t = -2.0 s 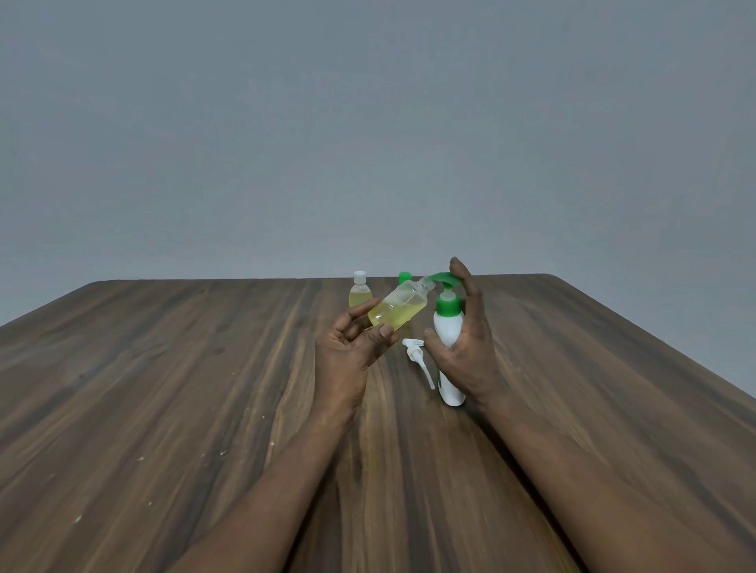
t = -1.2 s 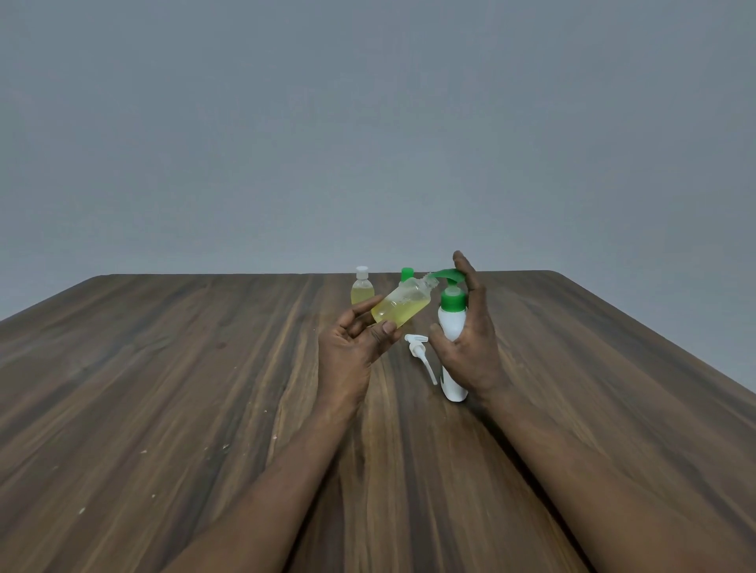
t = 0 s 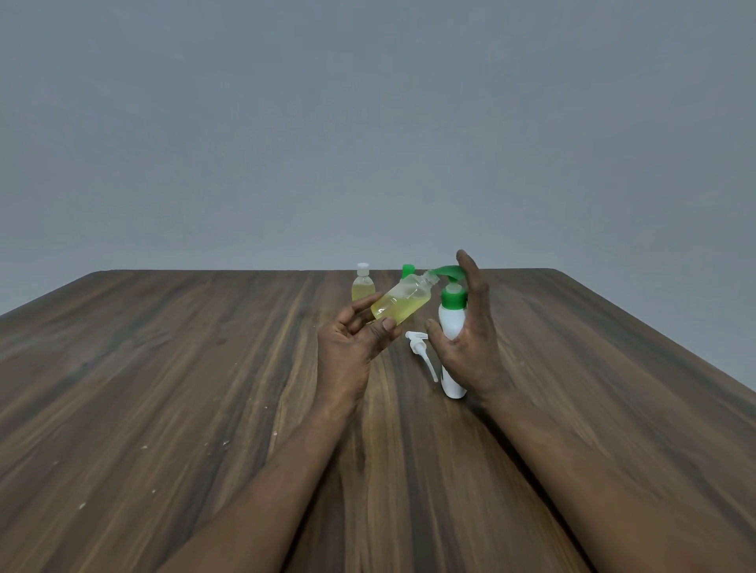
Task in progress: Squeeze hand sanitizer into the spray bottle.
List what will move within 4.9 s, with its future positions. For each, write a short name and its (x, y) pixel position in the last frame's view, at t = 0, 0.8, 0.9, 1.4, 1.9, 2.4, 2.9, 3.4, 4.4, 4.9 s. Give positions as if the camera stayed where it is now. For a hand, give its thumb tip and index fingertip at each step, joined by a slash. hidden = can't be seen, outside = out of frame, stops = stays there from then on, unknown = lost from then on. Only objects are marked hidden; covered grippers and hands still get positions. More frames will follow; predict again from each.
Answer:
left hand: (393, 320)/(383, 295) (387, 323)/(377, 298) (387, 322)/(376, 298) (389, 323)/(378, 297) (390, 324)/(379, 299) (388, 324)/(379, 301) (393, 332)/(395, 321) (389, 324)/(384, 308) stops
right hand: (435, 315)/(461, 258) (434, 318)/(447, 269) stops

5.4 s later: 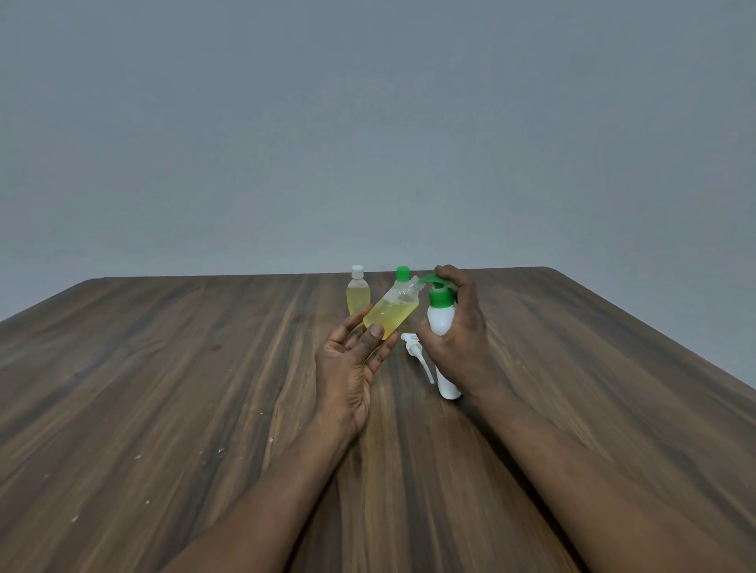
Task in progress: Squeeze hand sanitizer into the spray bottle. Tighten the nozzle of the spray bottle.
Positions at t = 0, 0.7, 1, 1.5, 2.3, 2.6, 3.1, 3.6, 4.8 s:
small clear spray bottle: (392, 310) (394, 309) (395, 308) (378, 306) (368, 313) (365, 328) (361, 337) (360, 348) (372, 364)
white sanitizer bottle with green pump: (444, 334) (444, 334) (448, 333) (449, 332) (464, 335) (496, 322) stops
white pump nozzle with tube: (417, 352) (417, 352) (417, 352) (417, 352) (417, 352) (417, 352) (417, 352) (413, 345) (381, 274)
left hand: (379, 328)/(373, 308) (383, 329)/(376, 311) (385, 329)/(380, 313) (375, 326)/(380, 315) (374, 335)/(364, 315) (382, 351)/(362, 315) (378, 361)/(361, 328) (373, 373)/(356, 342) (382, 398)/(367, 361)
right hand: (423, 323)/(437, 271) (423, 322)/(435, 269) (429, 322)/(446, 262) (427, 325)/(458, 262) (451, 341)/(460, 345) (479, 324)/(493, 324) (471, 331)/(486, 331) (404, 333)/(419, 344) (382, 273)/(385, 259)

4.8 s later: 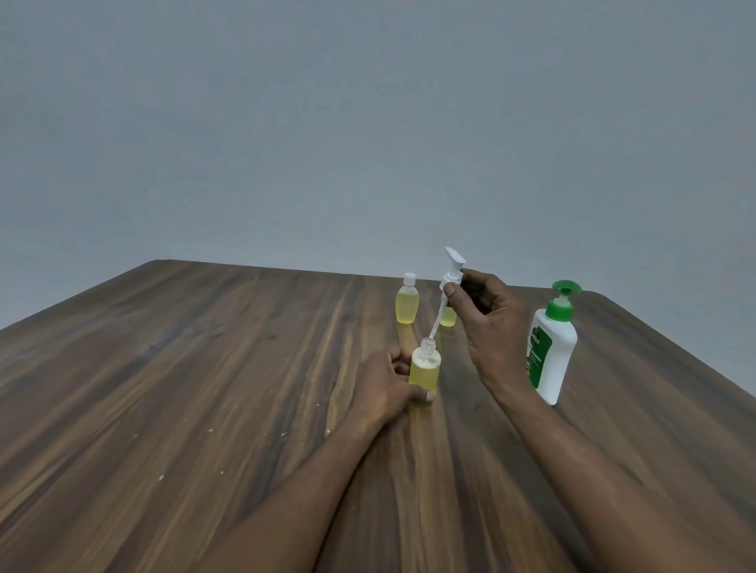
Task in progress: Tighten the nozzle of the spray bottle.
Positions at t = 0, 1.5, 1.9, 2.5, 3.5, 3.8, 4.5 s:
white pump nozzle with tube: (449, 287) (432, 336) stops
right hand: (449, 286)/(454, 273) (424, 343)/(426, 339) (431, 345)/(425, 332) (430, 344)/(422, 330) (425, 345)/(430, 334) (426, 344)/(430, 338) (427, 344)/(430, 342)

